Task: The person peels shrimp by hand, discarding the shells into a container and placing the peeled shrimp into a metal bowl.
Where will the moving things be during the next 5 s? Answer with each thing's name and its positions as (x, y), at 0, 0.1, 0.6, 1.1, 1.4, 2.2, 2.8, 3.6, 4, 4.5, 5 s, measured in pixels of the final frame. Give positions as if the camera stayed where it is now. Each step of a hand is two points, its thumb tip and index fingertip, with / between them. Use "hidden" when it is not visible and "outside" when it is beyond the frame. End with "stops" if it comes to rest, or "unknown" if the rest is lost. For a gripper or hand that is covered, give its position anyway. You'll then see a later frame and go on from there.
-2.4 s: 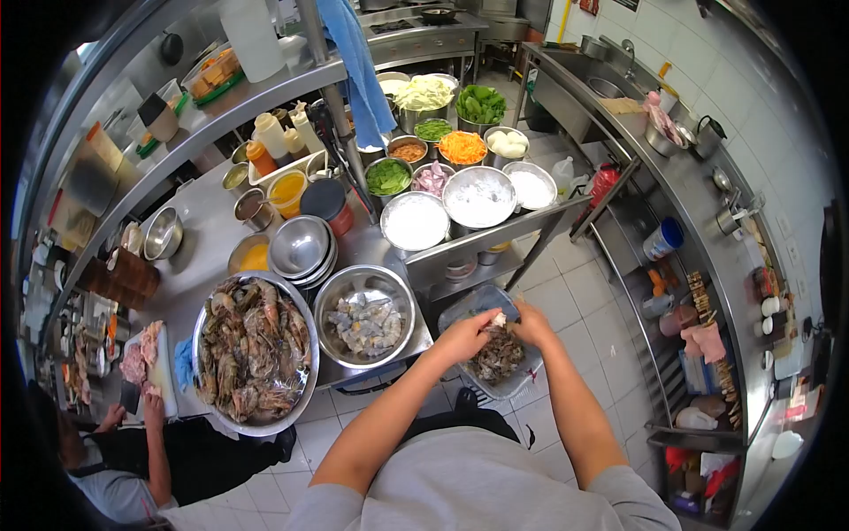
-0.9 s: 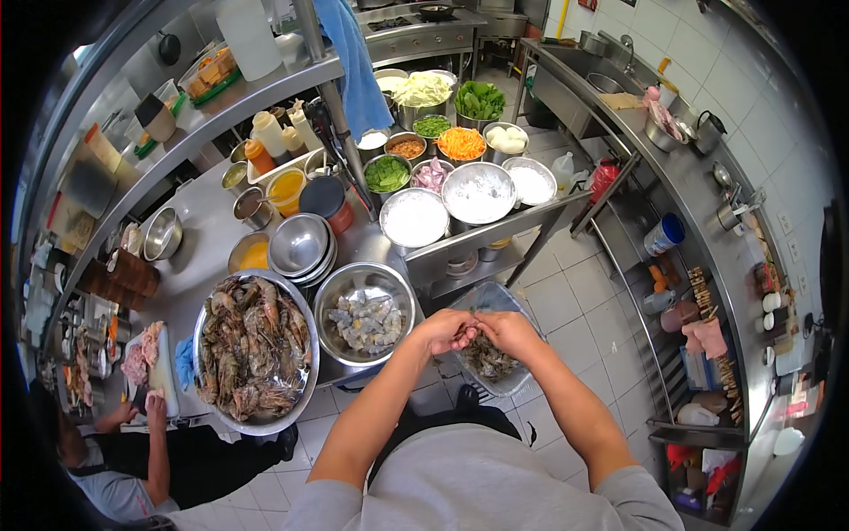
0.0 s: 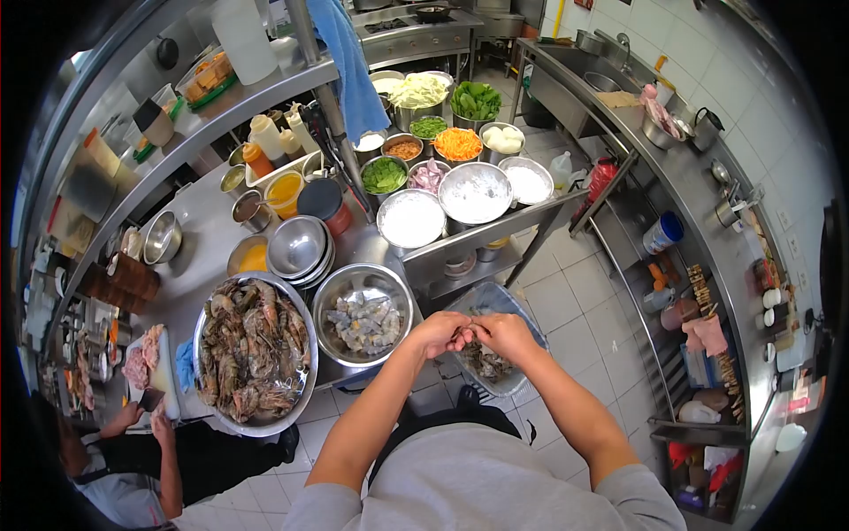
raw shrimp: (471, 329) (473, 332) (475, 329) (477, 339) (476, 323) (470, 310) (460, 305) (486, 305) (485, 309) (465, 316) (477, 311)
left hand: (469, 317)/(472, 326) (470, 320)/(473, 328) (463, 310)/(466, 316) (473, 316)/(474, 321) (471, 312)/(473, 304) (468, 311)/(471, 306) (446, 294)/(449, 290) (471, 314)/(475, 303) (469, 310)/(474, 300) (456, 310)/(459, 307) (466, 301)/(469, 302)
right hand: (478, 325)/(478, 319) (478, 325)/(482, 324) (478, 316)/(475, 315) (482, 318)/(481, 317) (483, 312)/(481, 312) (472, 318)/(477, 309) (475, 326)/(480, 325) (485, 309)/(478, 306) (483, 312)/(478, 307) (500, 312)/(496, 299) (481, 330)/(485, 326)

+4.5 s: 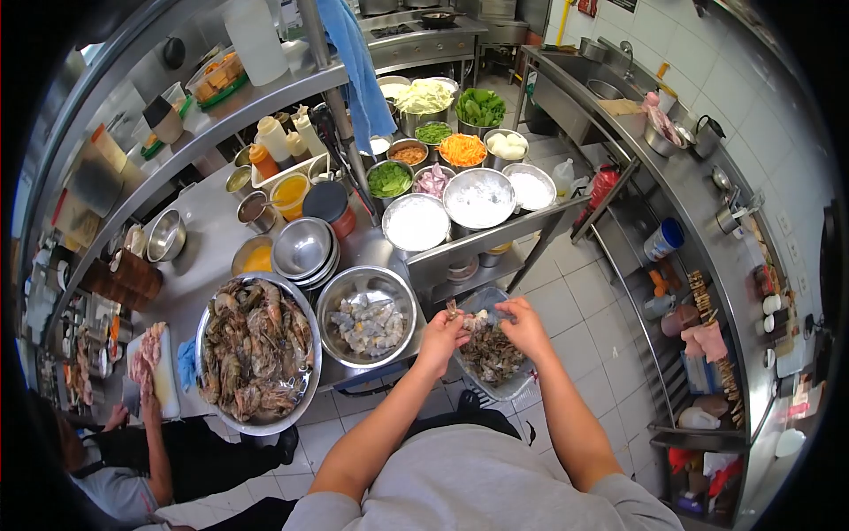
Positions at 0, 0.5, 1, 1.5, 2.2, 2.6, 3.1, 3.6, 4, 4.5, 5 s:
raw shrimp: (468, 319) (479, 314) (480, 319) (479, 317) (454, 306) (440, 318) (431, 311) (404, 332) (392, 323) (286, 332) (248, 246)
left hand: (459, 313)/(463, 310) (469, 305)/(472, 305) (467, 308)/(472, 308) (476, 317)/(477, 314) (456, 308)/(451, 305) (425, 304)/(427, 296) (431, 313)/(431, 307) (405, 335)/(404, 334) (390, 332)/(387, 321) (278, 312)/(275, 300) (255, 251)/(255, 251)
right hand: (503, 316)/(499, 303) (483, 333)/(487, 329) (500, 316)/(503, 313) (482, 330)/(486, 320) (459, 320)/(464, 319) (493, 339)/(488, 330) (448, 305)/(444, 292) (414, 328)/(410, 323) (448, 324)/(444, 323) (460, 323)/(453, 316) (318, 247)/(338, 228)

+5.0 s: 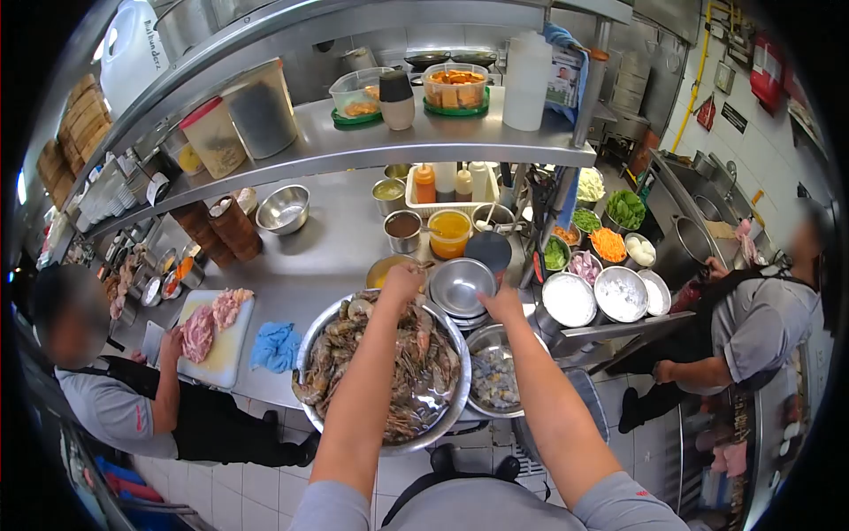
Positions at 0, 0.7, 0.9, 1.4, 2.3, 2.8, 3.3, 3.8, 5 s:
raw shrimp: (422, 267) hidden hidden hidden hidden hidden (468, 281) stops
raw shrimp: hidden hidden hidden hidden hidden hidden hidden (402, 335) (579, 388)
small nested metal bowls: (462, 285) (498, 274) (505, 274) (513, 286) (468, 289) hidden hidden hidden hidden
steel mixing bowl: hidden (460, 295) (460, 295) (457, 279) (434, 251) (464, 278) stops
left hand: (423, 274)/(420, 273) (430, 277)/(426, 275) (432, 274)/(427, 272) (436, 254)/(434, 252) (398, 254)/(395, 258) (412, 258)/(411, 263) (406, 285)/(403, 274) (413, 338)/(405, 330) (567, 391)/(580, 369)
right hand: (479, 292)/(499, 281) (518, 290)/(519, 287) (524, 292)/(525, 288) (531, 303)/(532, 298) (497, 277)/(507, 272) (501, 287)/(506, 282) (574, 386)/(568, 379) (555, 398)/(551, 392) (580, 390)/(575, 390)

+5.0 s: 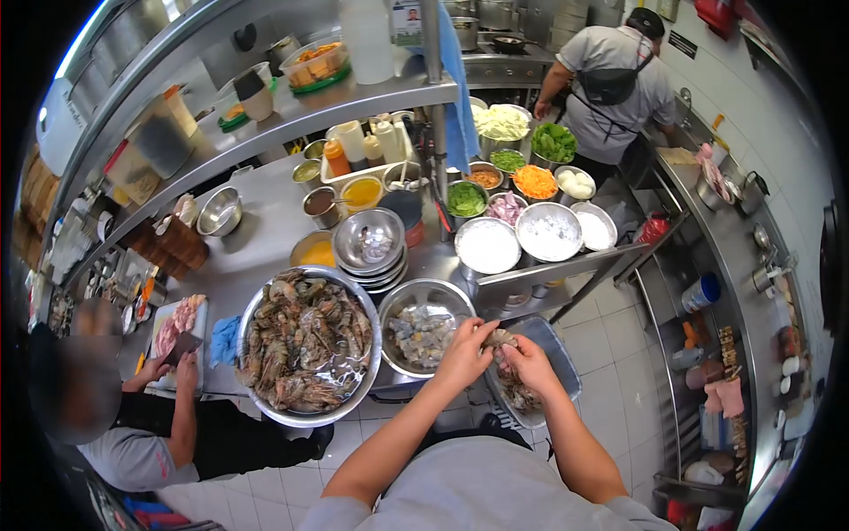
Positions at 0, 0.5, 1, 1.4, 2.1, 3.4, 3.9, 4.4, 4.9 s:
raw shrimp: (500, 340) (525, 338) (533, 346) (531, 336) (514, 343) hidden hidden hidden hidden
raw shrimp: hidden hidden hidden hidden hidden (315, 327) (496, 325) (543, 340) (543, 344)
left hand: (485, 344)/(494, 319) (519, 344)/(523, 325) (525, 348)/(532, 330) (531, 345)/(539, 327) (513, 345)/(508, 335) (307, 332)/(305, 318) (495, 336)/(498, 309) (534, 341)/(545, 323) (541, 346)/(542, 327)
right hand: (504, 343)/(499, 342) (528, 339)/(531, 339) (533, 344)/(534, 342) (552, 342)/(550, 336) (527, 344)/(528, 353) (534, 359)/(536, 348) (500, 332)/(501, 313) (538, 344)/(544, 346) (538, 344)/(542, 343)

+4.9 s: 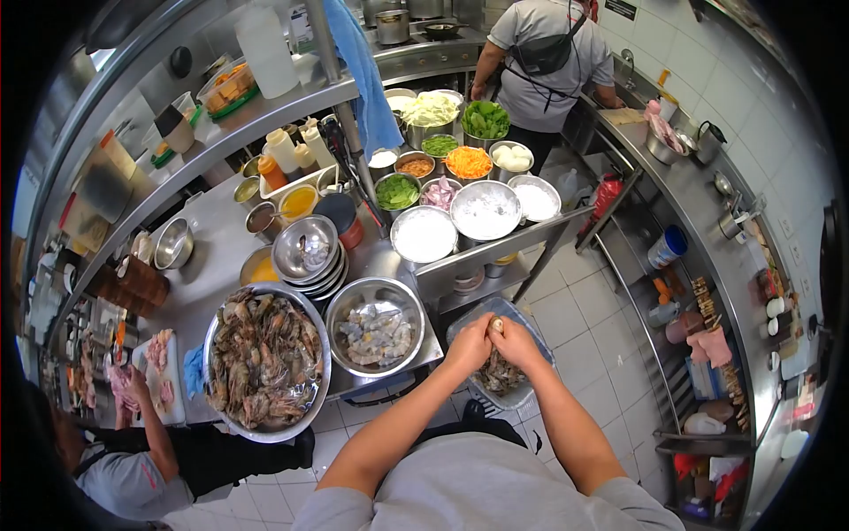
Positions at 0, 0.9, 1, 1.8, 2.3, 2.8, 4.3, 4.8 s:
raw shrimp: (495, 325) (503, 327) (500, 329) (496, 323) (483, 338) (492, 341) (471, 314) (467, 310)
left hand: (492, 329)/(490, 309) (494, 337)/(504, 309) (488, 333)/(496, 298) (493, 327)/(493, 306) (482, 325)/(487, 329) (482, 323)/(486, 329) (472, 318)/(473, 311) (466, 312)/(468, 306)
right hand: (488, 326)/(494, 325) (519, 325)/(521, 319) (519, 329)/(521, 319) (503, 327)/(501, 313) (487, 331)/(485, 321) (491, 317)/(490, 316) (478, 317)/(481, 316) (469, 321)/(479, 321)

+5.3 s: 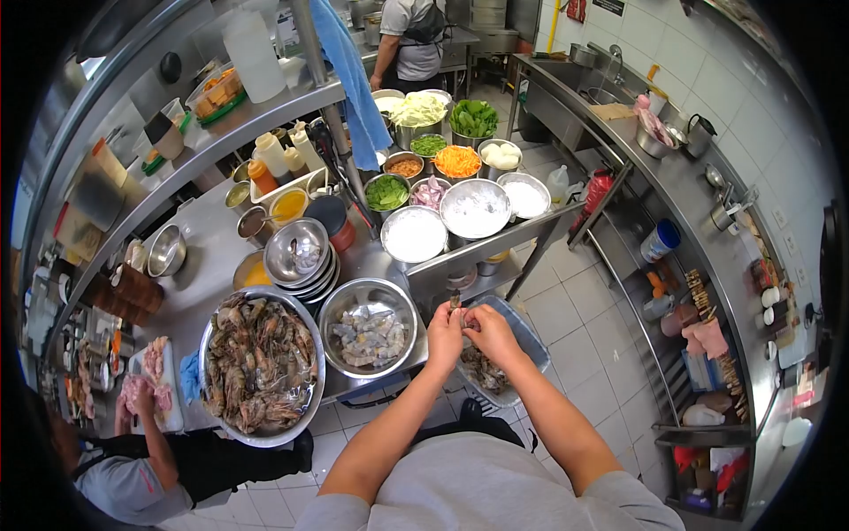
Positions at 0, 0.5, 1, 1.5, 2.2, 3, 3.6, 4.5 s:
raw shrimp: (458, 308) (452, 312) (483, 311) (479, 303) (478, 314) (459, 322) (459, 315) (460, 331)
left hand: (457, 306)/(458, 300) (448, 300)/(450, 295) (472, 313)/(473, 304) (465, 305)/(469, 301) (461, 307)/(467, 303) (459, 312)/(463, 312) (461, 314)/(463, 316) (457, 335)/(454, 311)
right hand: (465, 326)/(470, 319) (465, 327)/(471, 326) (478, 313)/(473, 314) (475, 310)/(471, 304) (490, 307)/(478, 300) (466, 330)/(469, 324) stops

